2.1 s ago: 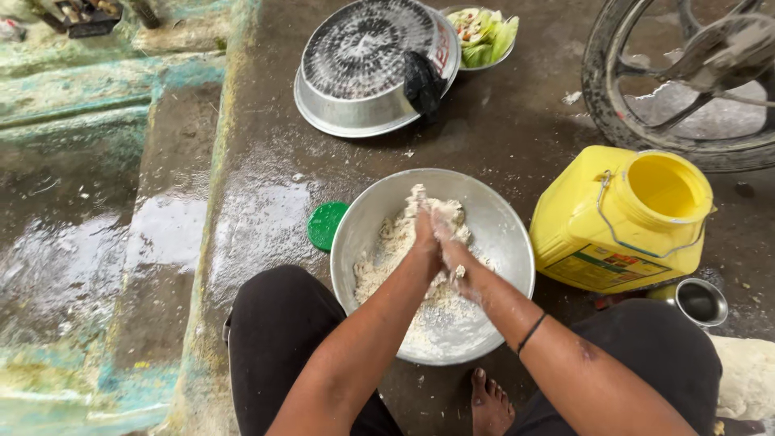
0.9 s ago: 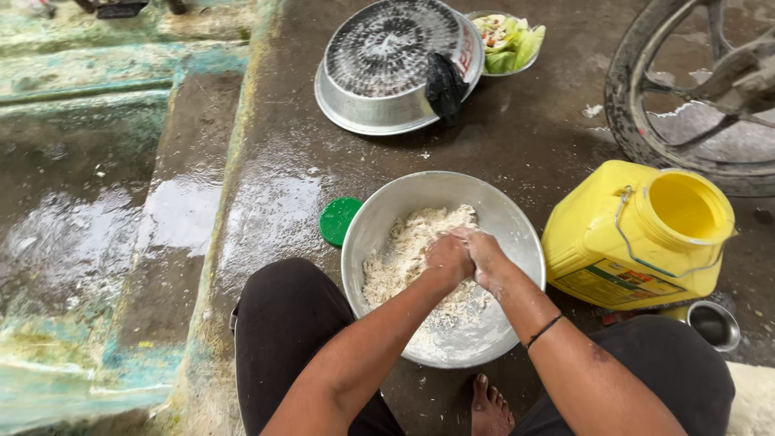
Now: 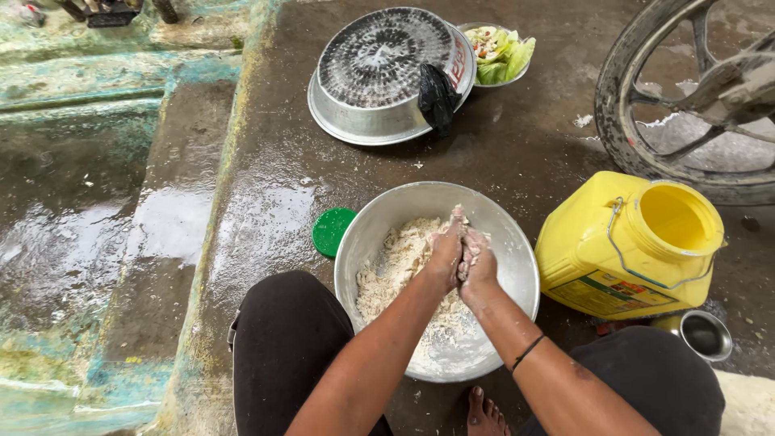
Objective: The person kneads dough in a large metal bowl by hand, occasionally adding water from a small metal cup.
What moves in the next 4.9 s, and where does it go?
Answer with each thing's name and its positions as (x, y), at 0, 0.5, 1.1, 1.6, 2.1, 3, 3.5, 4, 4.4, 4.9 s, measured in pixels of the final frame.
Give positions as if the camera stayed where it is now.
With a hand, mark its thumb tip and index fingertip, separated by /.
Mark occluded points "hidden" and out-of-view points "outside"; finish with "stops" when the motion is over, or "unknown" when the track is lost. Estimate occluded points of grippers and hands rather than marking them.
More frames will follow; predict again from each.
crumbly flour dough: (412, 269) (407, 270) (413, 274) (433, 275) (424, 264) (429, 275) (429, 275) (429, 275) (431, 273) (417, 272)
left hand: (458, 214)/(472, 239) (456, 225)/(452, 237) (473, 244)/(479, 269) (427, 243)/(412, 244) (390, 316)/(382, 276) (376, 306)/(385, 283) (380, 309)/(385, 277) (386, 315)/(386, 281) (400, 260)/(377, 239) (410, 230)/(400, 232)
right hand: (472, 229)/(452, 225) (466, 235)/(454, 238) (488, 227)/(459, 232) (462, 256)/(457, 260) (456, 309)/(458, 309) (398, 373)/(400, 366) (373, 353)/(373, 347) (396, 366)/(391, 361) (484, 270)/(487, 266) (425, 219)/(424, 225)

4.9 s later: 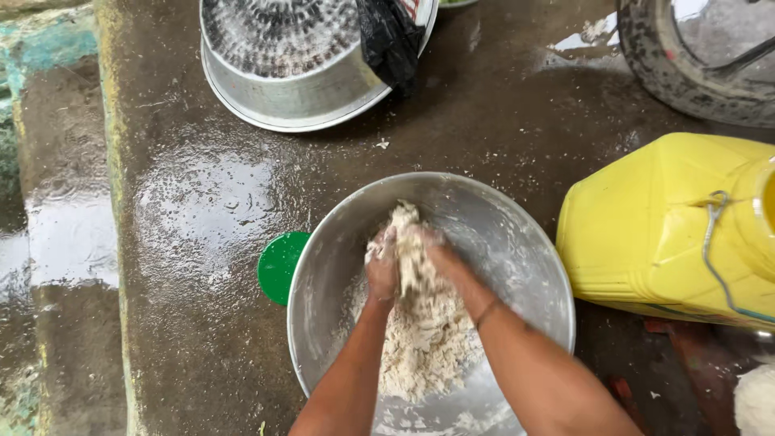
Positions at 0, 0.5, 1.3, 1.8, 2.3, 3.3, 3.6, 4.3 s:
crumbly flour dough: (417, 303) (424, 310) (425, 324) (433, 321) (431, 311) (460, 314) (457, 291) (454, 266)
left hand: (399, 245)/(386, 243) (408, 304)/(399, 282) (401, 266)/(392, 269) (423, 390)/(399, 368) (426, 353)/(421, 305) (443, 342)/(431, 296) (442, 312)/(435, 272) (456, 253)/(445, 223)
right hand: (416, 233)/(416, 234) (410, 335)/(420, 317) (415, 318)/(415, 286) (466, 358)/(456, 314) (456, 348)/(437, 301) (498, 368)/(474, 325) (477, 323)/(477, 305) (469, 243)/(474, 232)

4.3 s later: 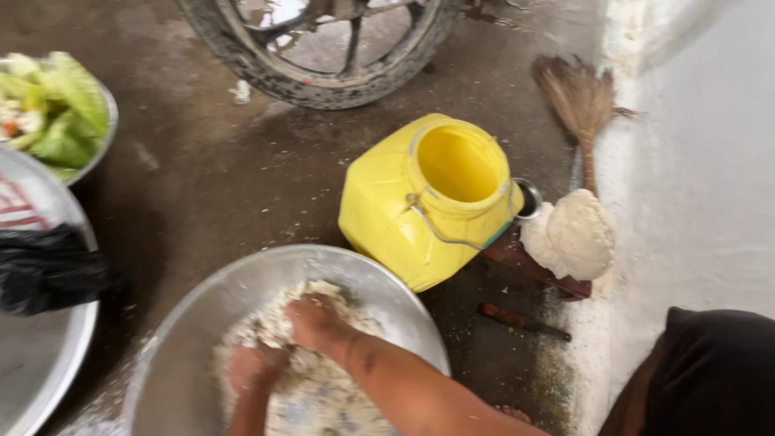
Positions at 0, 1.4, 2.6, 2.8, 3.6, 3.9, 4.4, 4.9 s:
crumbly flour dough: (303, 361) (295, 360) (301, 376) (299, 380) (293, 394) (287, 384) (298, 401) (302, 401)
left hand: (294, 347)/(262, 333) (281, 348)/(234, 321) (311, 376)/(264, 343) (346, 429)/(315, 396) (327, 409)/(322, 410) (308, 403)/(306, 413) (310, 409)/(302, 413) (278, 402)/(270, 404)
right hand: (296, 329)/(291, 316) (263, 315)/(269, 277) (314, 352)/(292, 316) (356, 401)/(321, 366) (318, 382)/(331, 389) (310, 367)/(318, 371) (311, 382)/(316, 370) (357, 345)/(351, 340)

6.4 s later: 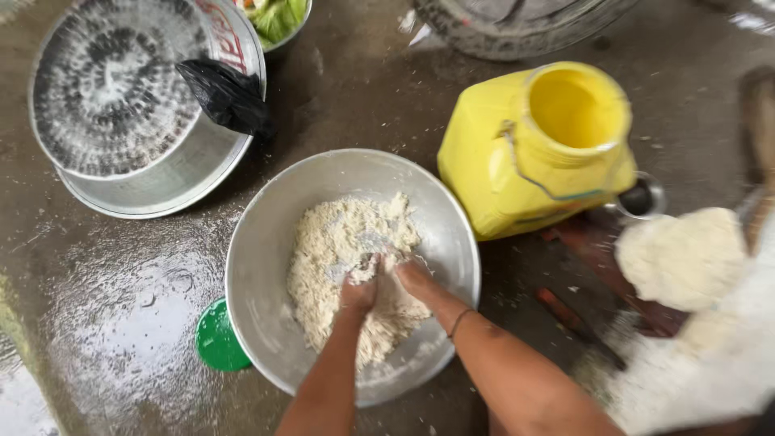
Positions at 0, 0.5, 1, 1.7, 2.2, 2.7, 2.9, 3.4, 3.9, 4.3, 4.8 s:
left hand: (383, 274)/(372, 271) (379, 338)/(369, 319) (380, 301)/(368, 293) (365, 324)/(351, 319) (347, 299)/(342, 298) (347, 345)/(345, 330) (343, 338)/(336, 331) (365, 332)/(353, 330) (364, 329)/(347, 324) (374, 325)/(354, 315) (371, 335)/(363, 319)
right hand: (393, 264)/(388, 252) (403, 330)/(389, 291) (394, 291)/(392, 258) (385, 318)/(374, 291) (372, 293)/(365, 270) (350, 313)/(354, 296) (353, 297)/(353, 280) (358, 283)/(362, 264) (357, 286)/(364, 280) (369, 277)/(373, 277) (397, 332)/(376, 300)

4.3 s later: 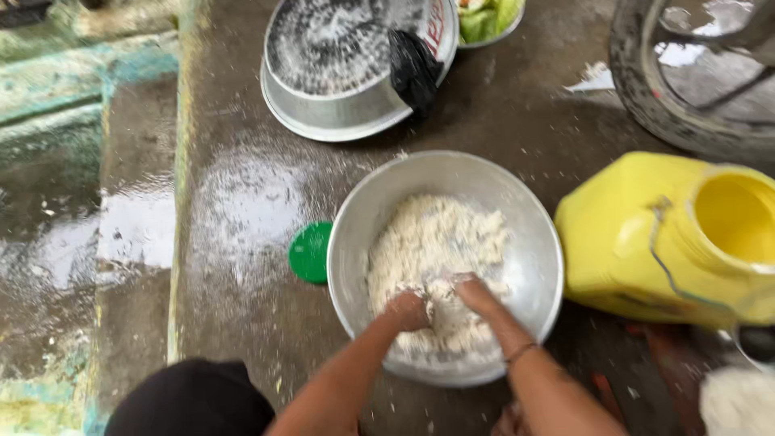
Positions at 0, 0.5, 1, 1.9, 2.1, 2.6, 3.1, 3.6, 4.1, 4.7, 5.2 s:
crumbly flour dough: (436, 269) (434, 269) (429, 286) (431, 268) (431, 269) (435, 270) (433, 272) (443, 256) (433, 272) stops
left hand: (433, 328)/(418, 311) (425, 336)/(423, 318) (439, 322)/(438, 318) (446, 288)/(442, 263) (447, 290)/(435, 274) (427, 326)/(422, 321) (435, 315)/(426, 304) (428, 306)/(420, 305) (422, 265)/(412, 262) (438, 306)/(435, 285) (447, 294)/(429, 292)
right hand: (452, 284)/(453, 286) (453, 346)/(447, 308) (454, 297)/(457, 262) (462, 288)/(459, 258) (462, 276)/(460, 248) (463, 322)/(453, 279) (450, 308)/(451, 272) (441, 295)/(446, 279) (429, 293)/(431, 287) (448, 283)/(454, 278) (457, 283)/(467, 278)

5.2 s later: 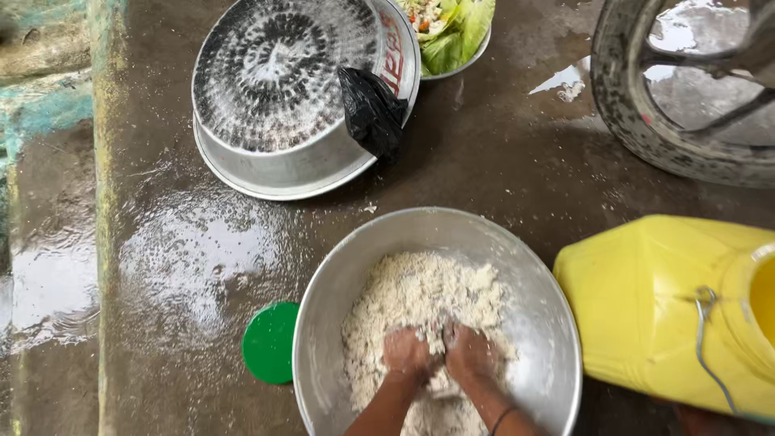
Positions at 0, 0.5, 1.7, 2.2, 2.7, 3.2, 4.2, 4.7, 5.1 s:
crumbly flour dough: (424, 329) (438, 345) outside (447, 428) (439, 416) (441, 423) (429, 417) (439, 384) (472, 399)
left hand: (441, 362)/(419, 358) (458, 341)/(440, 346) (469, 306)/(496, 298) (468, 318)/(479, 309) (493, 335)/(504, 321) (460, 295)/(471, 299) (448, 294)/(455, 279) (495, 316)/(491, 307) (453, 339)/(443, 327)
right hand: (450, 343)/(460, 333) (474, 354)/(465, 344) (490, 355)/(469, 318) (483, 347)/(469, 321) (535, 320)/(480, 305) (490, 390)/(468, 349) (536, 364)/(470, 321) (504, 291)/(478, 282) (468, 393)/(458, 368)

